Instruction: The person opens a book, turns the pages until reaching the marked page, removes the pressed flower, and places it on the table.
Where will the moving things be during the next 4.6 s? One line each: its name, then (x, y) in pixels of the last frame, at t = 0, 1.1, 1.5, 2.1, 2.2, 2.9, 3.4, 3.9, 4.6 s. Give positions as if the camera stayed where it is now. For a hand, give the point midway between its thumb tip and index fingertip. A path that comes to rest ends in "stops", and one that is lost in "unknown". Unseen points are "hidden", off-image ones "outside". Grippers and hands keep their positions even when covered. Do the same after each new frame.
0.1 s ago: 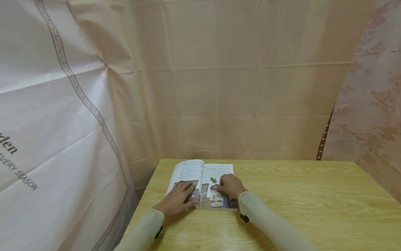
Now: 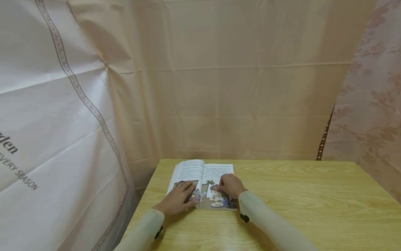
pressed flower sprig: (213, 183) (213, 184) (214, 183) (216, 183) (217, 182) (224, 179) (230, 178) (237, 178) (255, 182)
right hand: (219, 189) (221, 189) (222, 188) (227, 186) (228, 186) (236, 184) (241, 183) (248, 184) (266, 189)

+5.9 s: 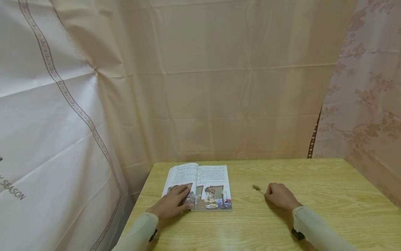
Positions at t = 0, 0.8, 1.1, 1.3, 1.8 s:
right hand: (267, 195) (240, 203) (231, 210) stops

